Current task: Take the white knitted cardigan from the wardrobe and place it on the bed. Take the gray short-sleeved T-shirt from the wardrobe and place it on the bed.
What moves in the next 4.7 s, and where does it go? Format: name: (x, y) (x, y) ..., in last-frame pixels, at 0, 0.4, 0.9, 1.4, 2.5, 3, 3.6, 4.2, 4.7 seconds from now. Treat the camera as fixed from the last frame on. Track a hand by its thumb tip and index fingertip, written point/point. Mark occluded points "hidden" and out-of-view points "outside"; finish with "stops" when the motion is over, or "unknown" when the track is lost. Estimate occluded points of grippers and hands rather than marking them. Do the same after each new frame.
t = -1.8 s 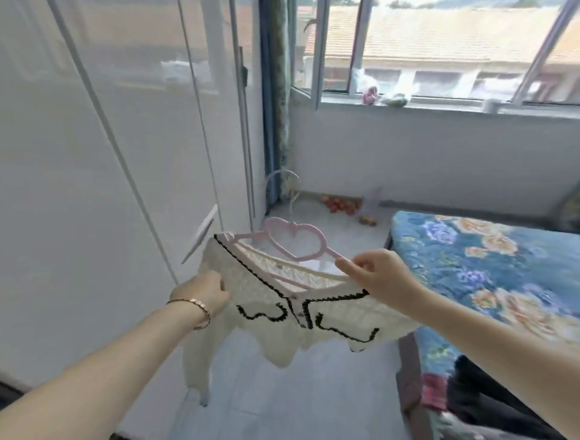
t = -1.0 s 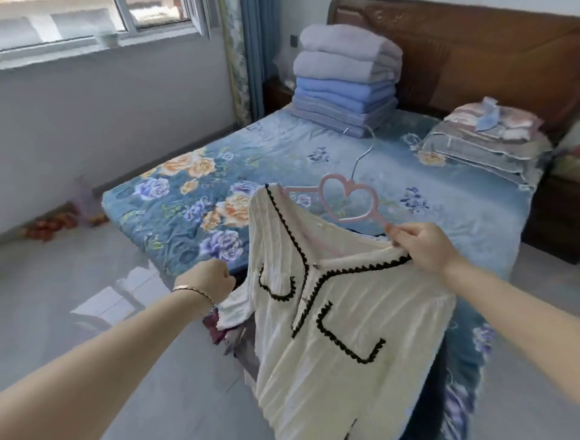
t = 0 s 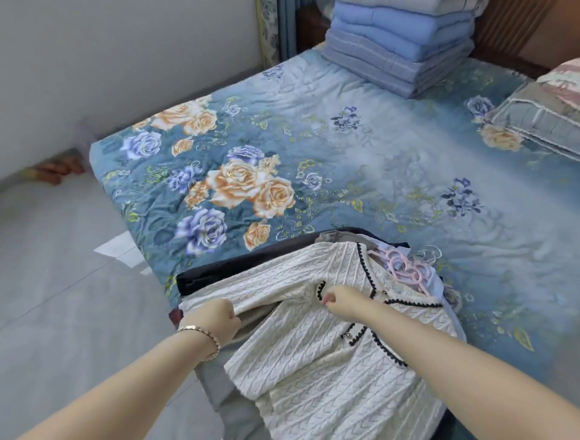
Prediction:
gray crew-neck T-shirt with tag on hanger: hidden hidden hidden hidden hidden hidden outside outside (323, 365)
left hand: (231, 311)/(232, 319) outside unknown
right hand: (329, 300)/(323, 304) (27, 362)/(43, 359) unknown

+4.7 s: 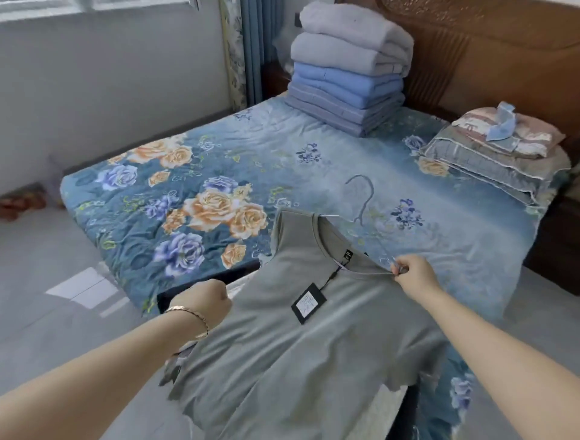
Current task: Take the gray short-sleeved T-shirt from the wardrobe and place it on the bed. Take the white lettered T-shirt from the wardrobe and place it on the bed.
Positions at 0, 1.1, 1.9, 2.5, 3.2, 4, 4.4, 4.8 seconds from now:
left hand: (224, 294)/(223, 306) (201, 293)/(203, 300) unknown
right hand: (401, 278)/(397, 275) (271, 292)/(266, 296) unknown

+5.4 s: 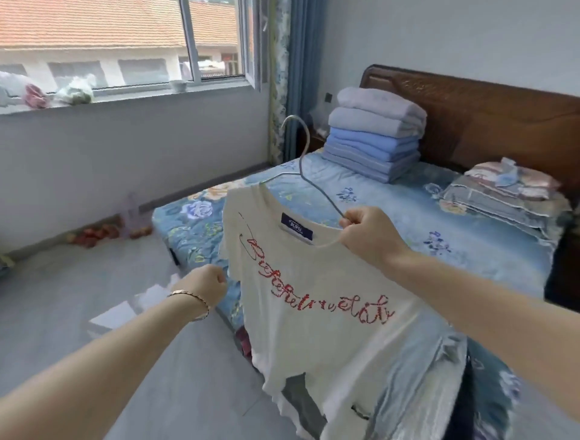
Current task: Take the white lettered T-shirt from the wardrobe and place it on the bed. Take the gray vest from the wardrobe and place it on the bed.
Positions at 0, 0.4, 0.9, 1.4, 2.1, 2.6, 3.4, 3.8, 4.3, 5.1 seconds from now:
white T-shirt with red lettering on hanger: (313, 322) (385, 307) (414, 267) (398, 252) (320, 349) (404, 286) (394, 266) (298, 327) stops
left hand: (214, 282)/(221, 288) (291, 276)/(292, 284) (339, 265)/(342, 274) (316, 264)/(319, 272) (204, 313)/(210, 320) (254, 303)/(259, 313) (334, 283)/(336, 288) (317, 286)/(322, 290) (143, 345)/(152, 344) unknown
right hand: (347, 230)/(356, 230) (443, 249)/(468, 269) (452, 249)/(462, 260) (409, 238)/(423, 244) (331, 228)/(353, 250) (421, 238)/(433, 259) (426, 267)/(430, 274) (362, 284)/(363, 288) (191, 309)/(195, 317) unknown

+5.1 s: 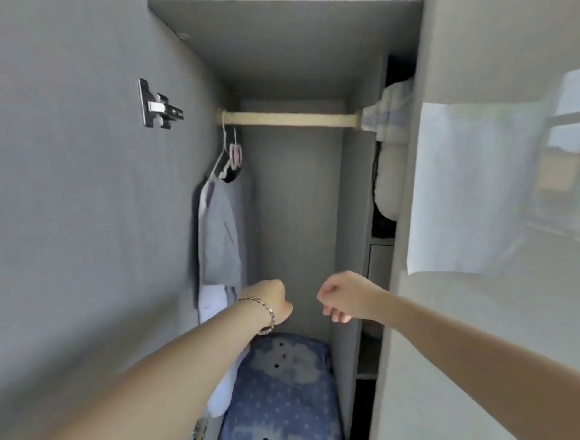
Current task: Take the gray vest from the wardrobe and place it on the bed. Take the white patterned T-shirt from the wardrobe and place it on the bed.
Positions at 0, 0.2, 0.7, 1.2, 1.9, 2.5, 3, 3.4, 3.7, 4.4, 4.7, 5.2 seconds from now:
gray scoop-neck top on pink bow hanger: (223, 240) (223, 240) (233, 228) (285, 251) outside hidden hidden hidden hidden hidden hidden hidden
left hand: (283, 299)/(278, 307) (238, 259)/(235, 265) (230, 237)/(227, 246) (263, 233)/(249, 242) (353, 366)/(339, 384) unknown
right hand: (325, 295)/(322, 306) (266, 228)/(263, 238) (234, 171)/(239, 172) (285, 169)/(283, 168) (446, 381)/outside unknown

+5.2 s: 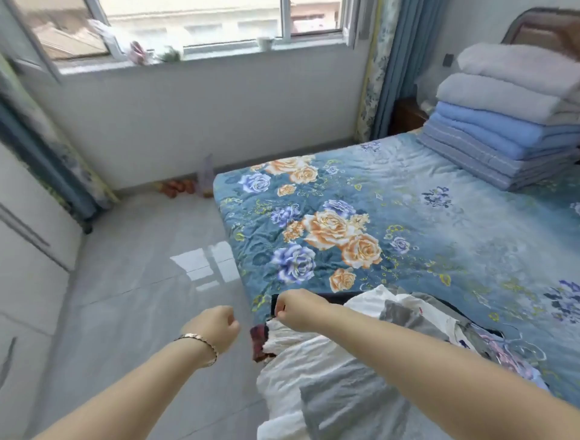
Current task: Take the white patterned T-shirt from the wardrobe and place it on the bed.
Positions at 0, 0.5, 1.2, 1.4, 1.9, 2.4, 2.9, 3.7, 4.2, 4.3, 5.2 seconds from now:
white SUMMER print T-shirt on hanger: hidden hidden hidden hidden hidden hidden outside (182, 380) (234, 342) (238, 351) outside
left hand: (234, 314)/(231, 327) outside unknown
right hand: (283, 312)/(281, 322) outside unknown

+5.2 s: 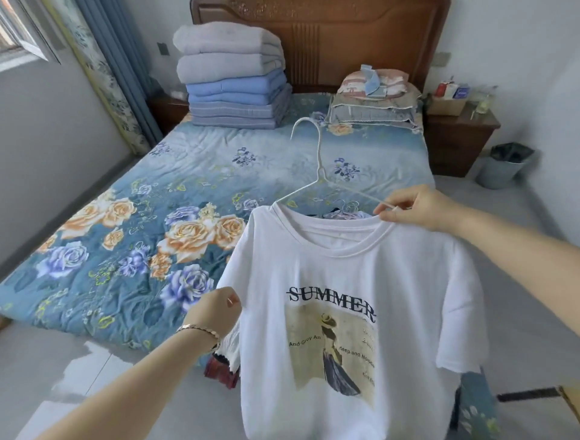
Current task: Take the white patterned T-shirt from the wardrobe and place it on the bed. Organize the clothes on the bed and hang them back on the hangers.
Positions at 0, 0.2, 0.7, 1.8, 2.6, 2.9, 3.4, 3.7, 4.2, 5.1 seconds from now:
gray scoop-neck top on pink bow hanger: outside outside outside outside (320, 204) (180, 195) hidden outside (78, 233) (106, 201)
white SUMMER print T-shirt on hanger: (340, 340) (332, 314) (329, 321) (330, 309) (321, 306) (269, 329) outside outside (34, 294) (62, 267)
left hand: (229, 301)/(236, 307) (264, 273)/(266, 280) (307, 242)/(308, 239) (318, 219)/(311, 238) (267, 229)/(257, 245) (172, 250)/(166, 272) outside outside outside (44, 189)/(40, 199)
right hand: (379, 218)/(374, 215) (374, 216)/(374, 215) (365, 241)/(370, 236) (363, 234)/(366, 232) (353, 221)/(350, 220) (294, 221)/(289, 218) (92, 221)/(78, 222) (93, 225)/(79, 228) (161, 216)/(158, 216) (81, 208)/(82, 206)

